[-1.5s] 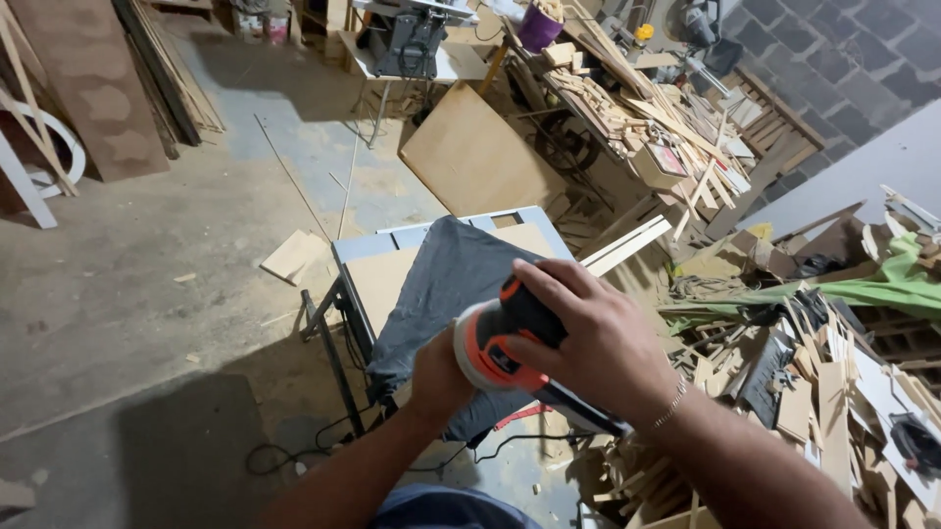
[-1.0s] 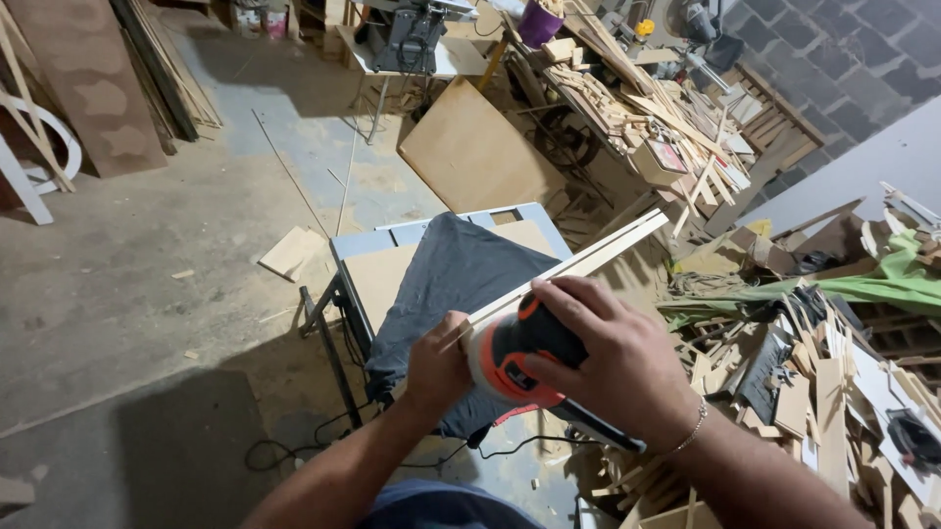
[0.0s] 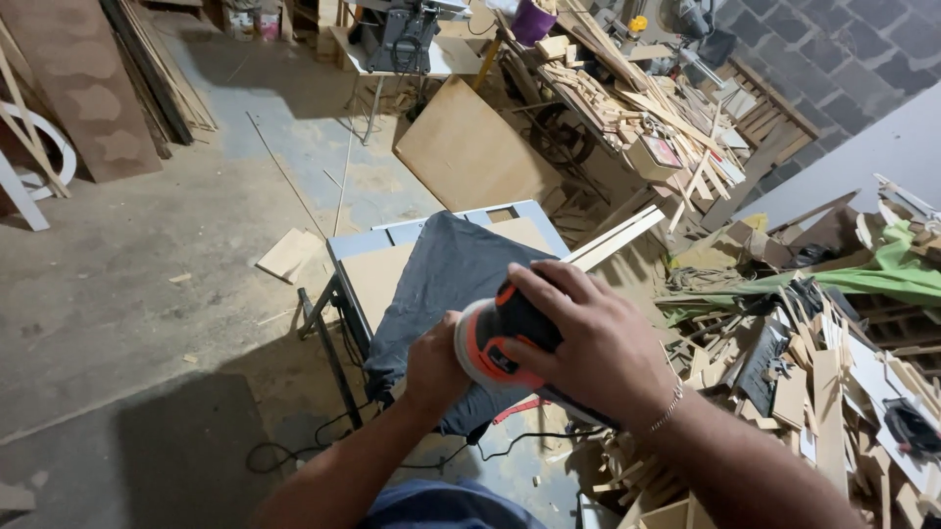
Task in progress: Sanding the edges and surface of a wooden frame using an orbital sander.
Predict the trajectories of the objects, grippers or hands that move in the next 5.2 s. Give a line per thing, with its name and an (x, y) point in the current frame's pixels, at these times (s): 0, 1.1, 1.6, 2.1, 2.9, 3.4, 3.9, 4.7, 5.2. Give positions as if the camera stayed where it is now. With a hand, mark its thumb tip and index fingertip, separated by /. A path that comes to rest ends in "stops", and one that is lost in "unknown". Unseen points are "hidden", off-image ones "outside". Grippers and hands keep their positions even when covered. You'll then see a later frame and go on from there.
orange and black orbital sander: (504, 339) (559, 356) (506, 330) (486, 307) (494, 292) (492, 293) (487, 286) (501, 302) (545, 324)
wooden frame with panel: (576, 264) (555, 280) (581, 252) (594, 246) (602, 239) (599, 239) (596, 235) (594, 238) (546, 270)
right hand: (505, 348)/(510, 269) (570, 361)/(573, 287) (508, 341)/(511, 262) (490, 311)/(485, 232) (499, 296)/(494, 212) (497, 297)/(490, 211) (488, 293)/(482, 208) (509, 313)/(497, 228) (555, 334)/(551, 255)

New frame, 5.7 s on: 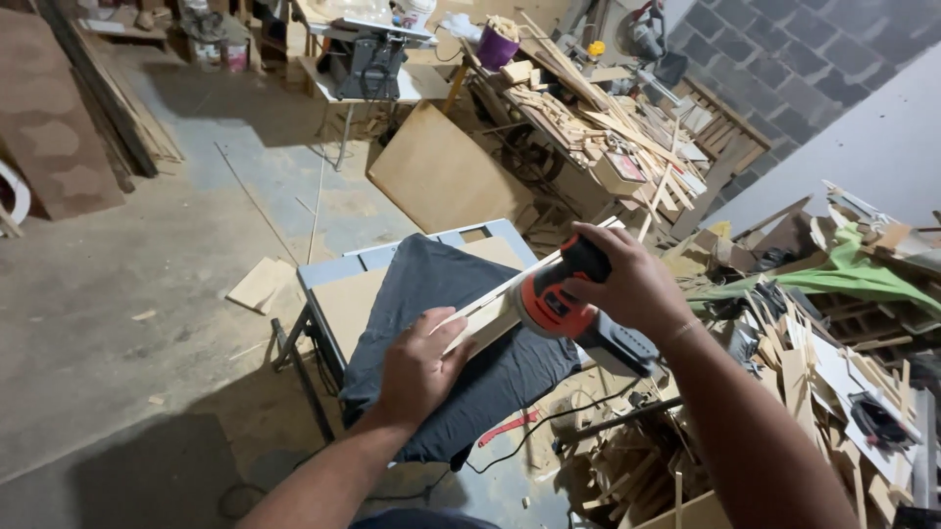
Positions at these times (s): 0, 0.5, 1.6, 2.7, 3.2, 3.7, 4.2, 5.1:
orange and black orbital sander: (560, 294) (544, 270) (563, 251) (600, 234) (607, 230) (596, 239) (558, 262) (589, 245)
wooden frame with panel: (503, 314) (495, 313) (505, 309) (537, 311) (538, 309) (528, 317) (519, 322) (538, 312)
right hand: (567, 291)/(576, 226) (549, 267)/(547, 204) (563, 236)/(562, 185) (601, 220)/(599, 172) (608, 218)/(608, 171) (598, 226)/(593, 177) (555, 259)/(545, 194) (592, 235)/(585, 182)

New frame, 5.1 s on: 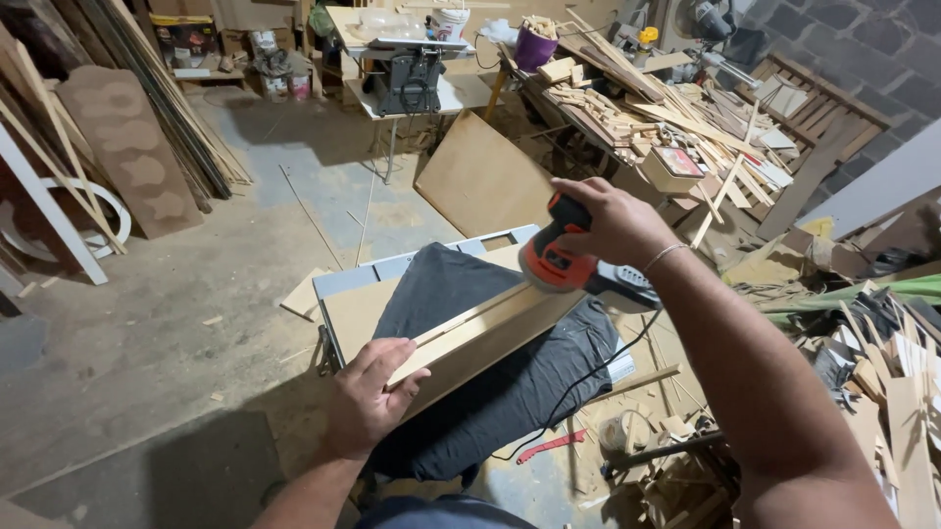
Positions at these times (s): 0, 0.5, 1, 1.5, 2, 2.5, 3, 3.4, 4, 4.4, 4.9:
orange and black orbital sander: (560, 254) (586, 246) (522, 281) (499, 275) (471, 272) (463, 273) (457, 275) (450, 275) (428, 284) (411, 290) (385, 305)
left hand: (426, 375)/(414, 346) (425, 373)/(413, 345) (422, 370)/(401, 335) (426, 376)/(393, 362) (421, 380)/(398, 358) (421, 380)/(398, 360) (423, 378)/(397, 356) stops
right hand: (561, 242)/(555, 182) (588, 236)/(586, 180) (527, 290)/(515, 212) (503, 279)/(486, 204) (477, 281)/(449, 206) (472, 281)/(441, 211) (468, 283)/(434, 213) (461, 283)/(426, 214) (442, 292)/(402, 224) (426, 298)/(387, 231) (400, 314)/(354, 246)

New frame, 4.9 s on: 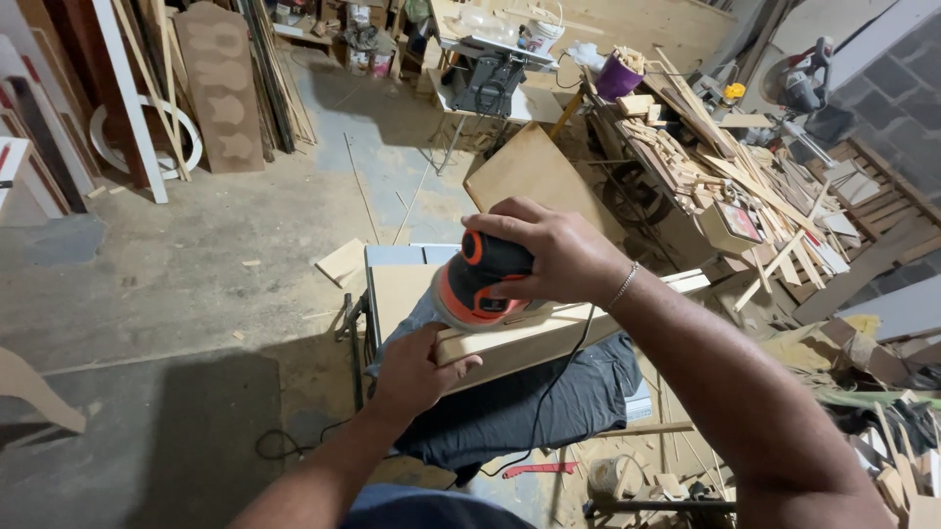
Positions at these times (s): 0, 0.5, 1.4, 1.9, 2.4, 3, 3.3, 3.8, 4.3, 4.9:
orange and black orbital sander: (481, 282) (497, 276) (550, 268) (604, 299) (583, 335) (558, 338) (524, 344) (553, 332) (506, 341) (590, 313)
wooden frame with panel: (541, 338) (544, 338) (544, 338) (538, 341) (532, 328) (531, 319) (525, 318) (523, 322) (521, 314) (519, 326)
right hand: (491, 294)/(468, 220) (507, 288)/(484, 213) (552, 279)/(541, 205) (608, 309)/(610, 231) (590, 347)/(595, 264) (564, 351)/(570, 265) (529, 359)/(541, 273) (556, 346)/(571, 261) (514, 358)/(526, 270) (598, 315)/(619, 253)

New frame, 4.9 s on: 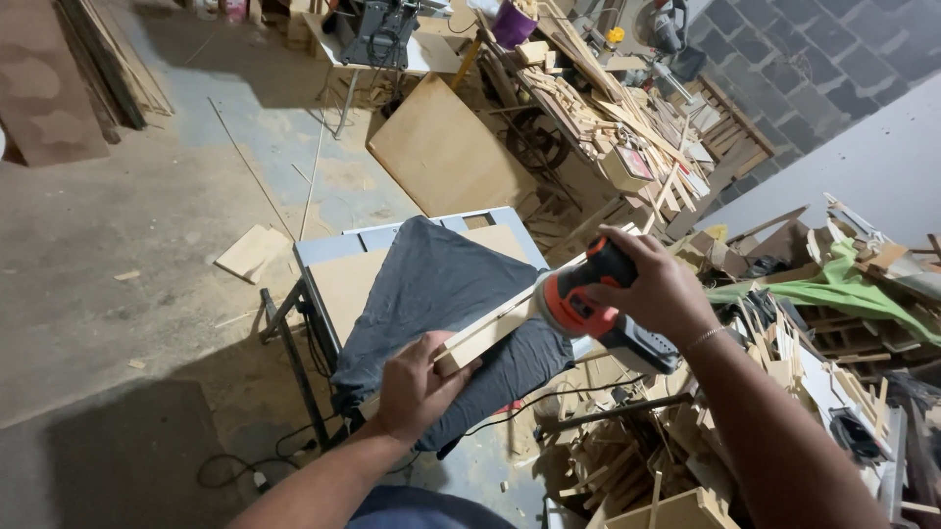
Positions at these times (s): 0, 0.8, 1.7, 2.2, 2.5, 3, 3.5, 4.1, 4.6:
orange and black orbital sander: (582, 292) (611, 257) (631, 247) (652, 261) (657, 262) (661, 257) (664, 250) (663, 250) (665, 228)
left hand: (475, 365)/(454, 337) (483, 344)/(486, 306) (525, 299)/(508, 280) (551, 280)/(535, 259) (559, 294)/(533, 265) stops
right hand: (591, 294)/(599, 233) (610, 254)/(620, 195) (630, 245)/(625, 189) (653, 262)/(651, 202) (660, 269)/(662, 210) (668, 259)/(671, 206) (671, 251)/(675, 202) (667, 252)/(672, 202) (672, 223)/(681, 183)

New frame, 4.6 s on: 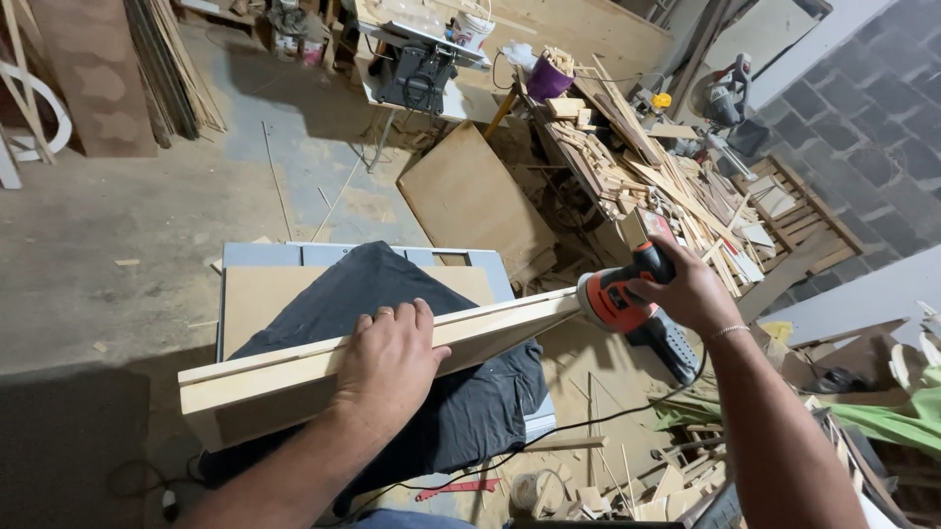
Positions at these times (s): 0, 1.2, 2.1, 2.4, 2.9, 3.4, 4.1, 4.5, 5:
orange and black orbital sander: (623, 292) (603, 263) (591, 244) (584, 241) (572, 238) (561, 237) (539, 239) (519, 241) (498, 247)
wooden frame with panel: (390, 360) (418, 346) (421, 346) (420, 344) (419, 340) (419, 340) (416, 339) (415, 340) (402, 339)
left hand: (446, 352)/(417, 307) (440, 329)/(414, 285) (443, 331)/(415, 287) (443, 328)/(414, 285) (442, 327)/(413, 284) (442, 327)/(414, 282) (444, 325)/(414, 281) (439, 325)/(413, 280) (404, 313)/(381, 275)
right hand: (629, 287)/(650, 238) (605, 254)/(617, 202) (594, 242)/(601, 186) (589, 240)/(594, 183) (575, 235)/(580, 176) (567, 233)/(570, 170) (544, 240)/(544, 171) (525, 242)/(524, 172) (502, 245)/(495, 176)

